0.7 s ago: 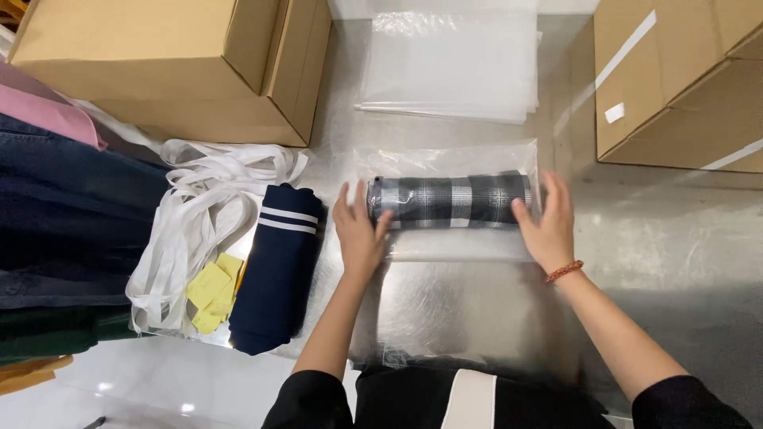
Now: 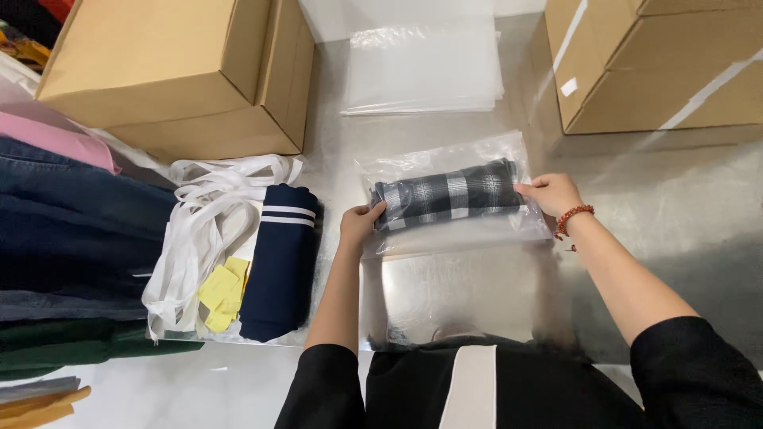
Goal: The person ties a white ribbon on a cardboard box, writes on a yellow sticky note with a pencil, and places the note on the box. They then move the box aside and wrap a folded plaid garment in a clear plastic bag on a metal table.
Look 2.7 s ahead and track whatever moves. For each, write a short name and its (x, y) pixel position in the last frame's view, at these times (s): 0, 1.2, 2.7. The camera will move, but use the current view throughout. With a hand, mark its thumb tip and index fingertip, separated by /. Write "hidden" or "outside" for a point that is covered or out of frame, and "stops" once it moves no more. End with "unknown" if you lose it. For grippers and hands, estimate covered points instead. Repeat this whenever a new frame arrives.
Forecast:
plaid garment in clear plastic bag: (448, 195) (552, 251) hidden
flat brown cardboard box: (155, 54) (155, 54) (120, 41)
left hand: (388, 205)/(372, 211) (356, 215)/(366, 212) (180, 208)/(195, 200)
right hand: (516, 191)/(525, 192) (458, 198)/(450, 186) (220, 44)/(264, 52)

